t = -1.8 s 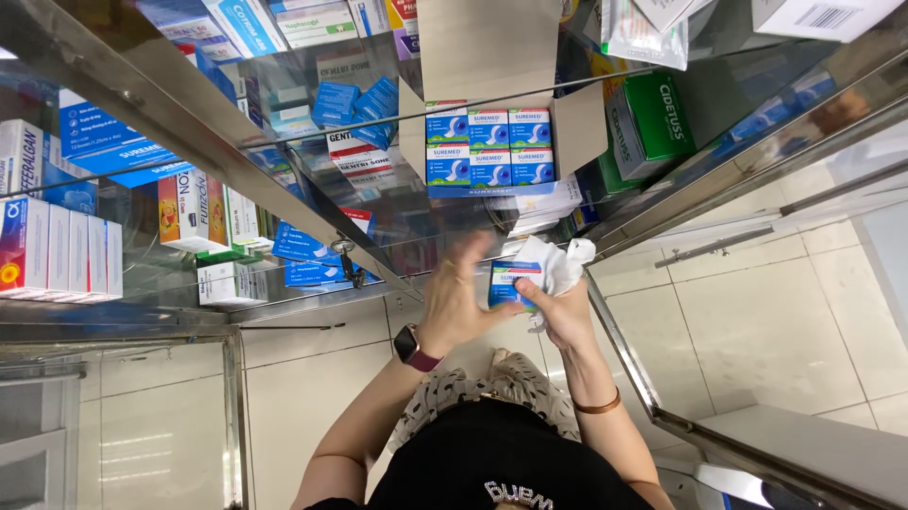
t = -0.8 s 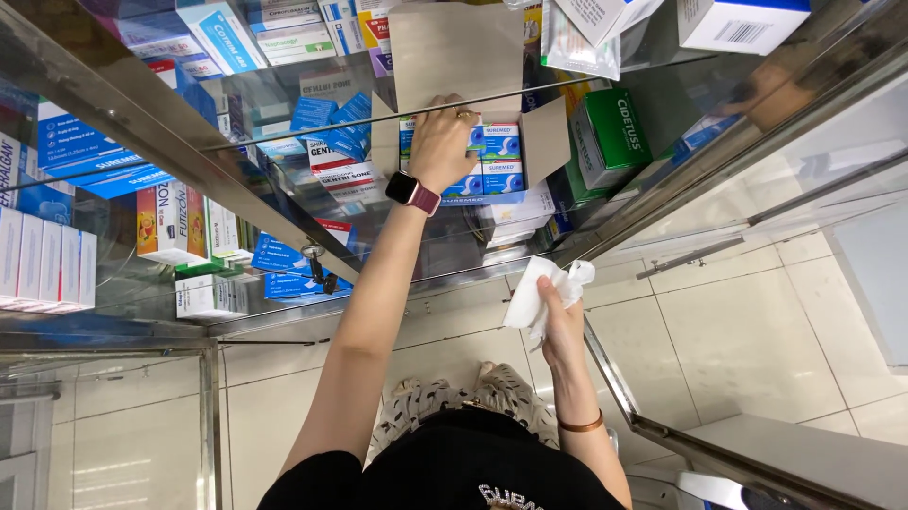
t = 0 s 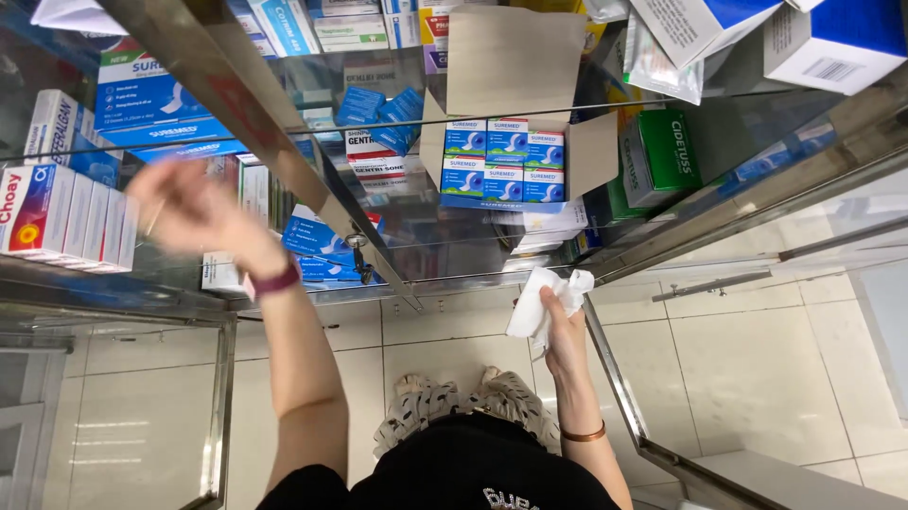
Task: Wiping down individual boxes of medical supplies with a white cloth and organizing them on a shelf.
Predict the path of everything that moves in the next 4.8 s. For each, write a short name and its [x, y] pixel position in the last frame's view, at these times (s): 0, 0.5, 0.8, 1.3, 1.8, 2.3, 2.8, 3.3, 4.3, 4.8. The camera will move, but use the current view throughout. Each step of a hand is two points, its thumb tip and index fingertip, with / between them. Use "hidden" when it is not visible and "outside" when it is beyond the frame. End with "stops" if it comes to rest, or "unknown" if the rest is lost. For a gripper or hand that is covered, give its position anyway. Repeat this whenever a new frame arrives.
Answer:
white cloth: [546, 302] [529, 307] [519, 301] [524, 307] [494, 294] [559, 293] [554, 274] [572, 286] [563, 294] [540, 291]
small blue Suremed box: [359, 108] [359, 115] [271, 197] [485, 281] [503, 296] [519, 309] [530, 307] [501, 241] [505, 199] [507, 181]
left hand: [201, 167]/[176, 168] [352, 140]/[362, 99] [298, 211]/[246, 173] [472, 295]/[470, 261] [480, 296]/[502, 278] [496, 290]/[518, 289] [529, 337]/[531, 277] [492, 269]/[498, 222] [528, 221]/[533, 189] [455, 359]/[447, 297]
right hand: [548, 290]/[539, 281] [540, 296]/[536, 288] [532, 293]/[525, 286] [529, 293]/[529, 267] [472, 310]/[496, 268] [555, 291]/[543, 296] [535, 293]/[535, 282] [597, 280]/[582, 264] [590, 285]/[575, 271] [566, 280]/[556, 268]

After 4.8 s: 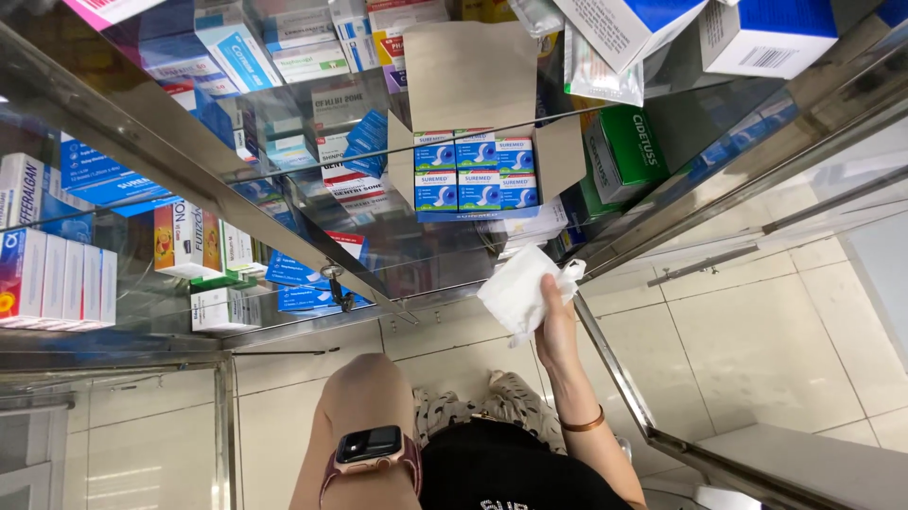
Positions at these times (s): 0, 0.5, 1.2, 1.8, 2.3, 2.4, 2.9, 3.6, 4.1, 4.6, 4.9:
white cloth: [525, 290] [521, 289] [510, 293] [518, 292] [525, 292] [522, 293] [512, 296] [509, 300] [530, 307] [503, 305] [526, 308]
small blue Suremed box: [367, 135] [367, 135] [367, 135] [367, 135] [329, 167] [311, 182] [385, 240] [479, 312] [498, 309] [479, 304] [485, 283]
left hand: [430, 381]/[413, 319] [342, 267]/[327, 247] [164, 484]/[129, 476] [354, 171]/[317, 137] [342, 187]/[323, 152] [314, 204]/[289, 175] [292, 216]/[266, 204] [488, 332]/[462, 270] [487, 343]/[492, 276] [493, 325]/[479, 272] [493, 306]/[479, 256]
right hand: [549, 276]/[539, 264] [545, 277]/[532, 266] [532, 276]/[520, 265] [539, 278]/[529, 269] [545, 281]/[536, 272] [543, 281]/[533, 273] [530, 284]/[526, 272] [504, 306]/[497, 293] [500, 323]/[503, 295] [514, 313]/[502, 283] [513, 305]/[505, 272]

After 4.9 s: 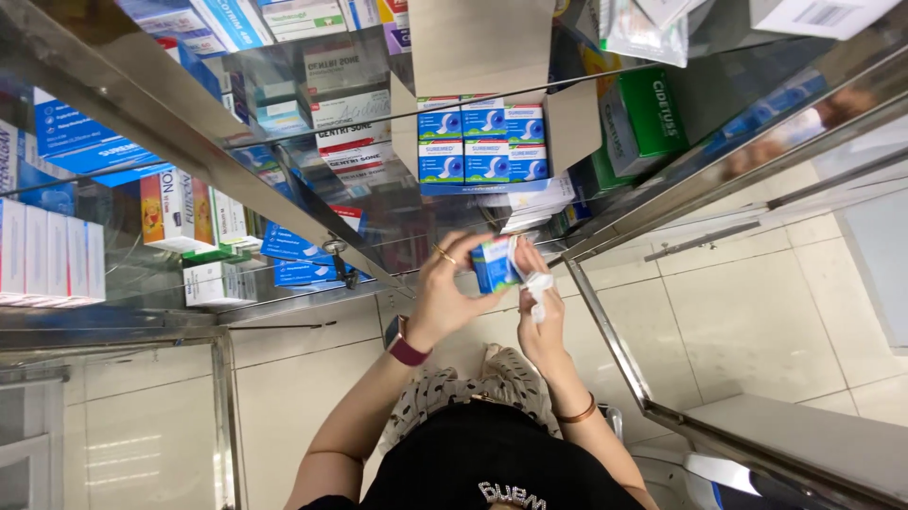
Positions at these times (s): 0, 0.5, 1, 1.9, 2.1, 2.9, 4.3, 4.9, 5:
white cloth: [536, 290] [550, 273] [550, 275] [542, 275] [535, 277] [509, 284] [557, 281] stops
small blue Suremed box: [495, 265] [535, 108] [540, 112] [540, 112] [525, 140] stops
small blue Suremed box: hidden hidden hidden hidden hidden [230, 180] [527, 294] [533, 300] [540, 304]
left hand: [502, 288]/[489, 236] [534, 131]/[524, 91] [532, 137]/[529, 89] [528, 136]/[525, 97] [551, 201]/[553, 167] [248, 186]/[213, 177] [517, 279]/[534, 272] [521, 298]/[522, 271] [517, 298]/[518, 272]
right hand: [523, 287]/[515, 253] [565, 281]/[555, 300] [569, 278]/[560, 298] [561, 277]/[550, 298] [552, 278]/[539, 295] [528, 282]/[517, 298] [553, 304]/[560, 274] [575, 291]/[538, 272] [558, 299]/[536, 275]

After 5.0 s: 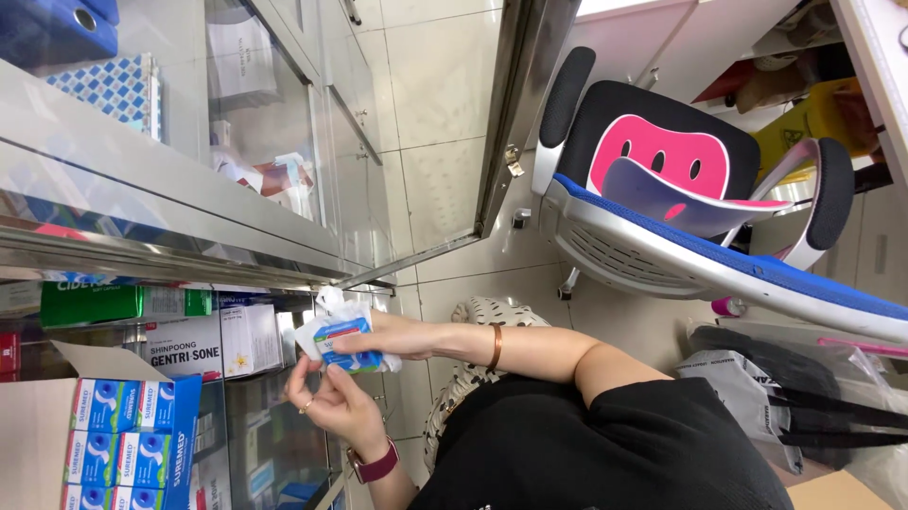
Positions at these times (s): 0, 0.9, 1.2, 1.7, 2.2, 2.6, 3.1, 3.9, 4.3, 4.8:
white cloth: [329, 317] [337, 303] [338, 299] [339, 290] [174, 294] [167, 333] [177, 338] [186, 308] [184, 305] [179, 309]
small blue Suremed box: [349, 343] [143, 368] [133, 319] [128, 311] [120, 329] hidden hidden hidden hidden hidden
large blue Suremed carton: [128, 450] [128, 450] [128, 450] [128, 450] [128, 450] [128, 450] [3, 448] stops
left hand: [335, 366]/[305, 360] [185, 365]/[102, 380] [158, 327]/[105, 335] [162, 318]/[112, 310] [107, 439]/[82, 445] [101, 401]/[97, 406] [100, 395]/[4, 419] [142, 404]/[124, 406] stops
right hand: [341, 333]/[319, 337] [316, 301]/[327, 301] [316, 289]/[328, 290] [320, 278]/[334, 282] [191, 297]/[122, 267] [192, 320]/[130, 334] [167, 343]/[118, 333] [160, 316]/[139, 301] [157, 313]/[151, 300] [152, 317]/[146, 303]

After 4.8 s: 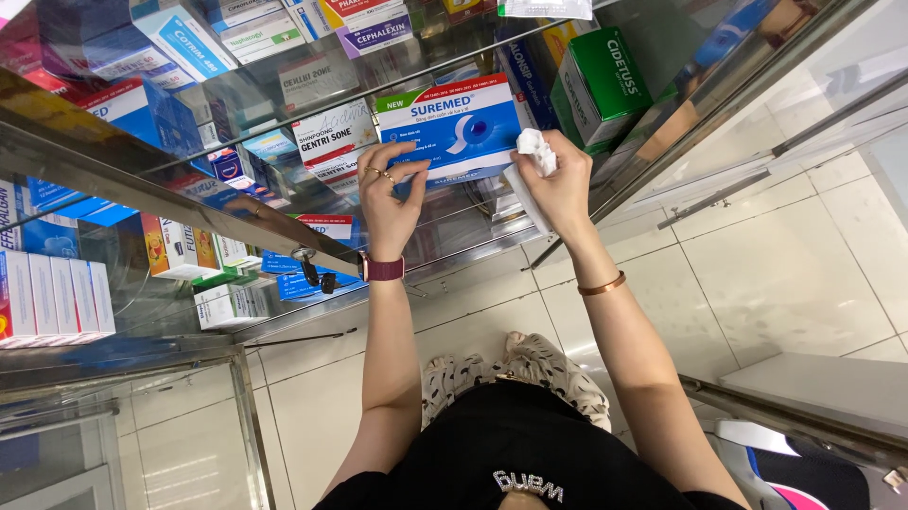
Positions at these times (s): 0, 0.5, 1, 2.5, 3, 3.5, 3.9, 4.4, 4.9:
white cloth: [531, 170] [534, 167] [532, 165] [525, 173] [511, 171] [479, 178] [515, 163] [508, 187] [516, 256]
large blue Suremed carton: [450, 130] [451, 131] [450, 130] [451, 130] [451, 130] [448, 128] [448, 133] [455, 132] [480, 187]
left hand: [425, 172]/[426, 166] [426, 173]/[429, 167] [423, 170]/[422, 164] [446, 175]/[447, 177] [448, 167]/[431, 177] [452, 173]/[444, 163] [436, 173]/[403, 157] [453, 175]/[407, 142] [444, 254]/[417, 230]
right hand: [516, 152]/[528, 144] [519, 150]/[527, 138] [514, 150]/[522, 140] [517, 161]/[520, 148] [506, 171]/[503, 152] [483, 178]/[473, 160] [487, 172]/[516, 126] [481, 173]/[506, 120] [511, 224]/[532, 185]

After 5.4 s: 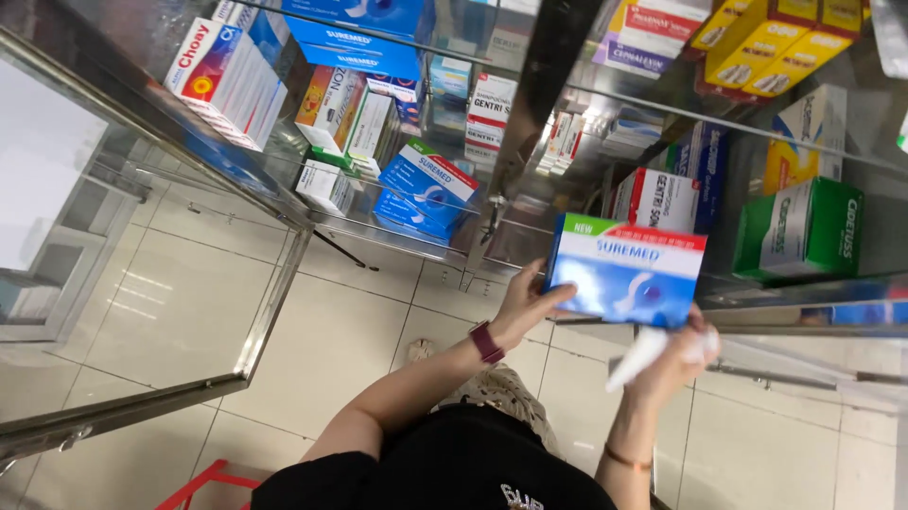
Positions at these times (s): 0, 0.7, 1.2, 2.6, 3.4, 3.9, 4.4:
white cloth: [653, 351] [594, 350] [600, 362] [577, 346] [570, 360] [568, 351] [692, 336]
large blue Suremed carton: [626, 272] [331, 110] outside stops
large blue Suremed carton: [427, 180] [427, 180] [427, 180] [426, 185] [427, 195] [453, 318] [590, 300]
left hand: [571, 290]/[560, 260] [250, 124]/[271, 115] outside [404, 200]/[386, 198] [409, 192]/[383, 176] [420, 281]/[430, 259] [547, 270]/[541, 243]
right hand: [689, 326]/[701, 320] [627, 317]/[614, 313] [636, 334]/[624, 329] [604, 314]/[592, 312] [594, 329]/[582, 326] [576, 313]/[570, 304] [632, 332]/[703, 293]

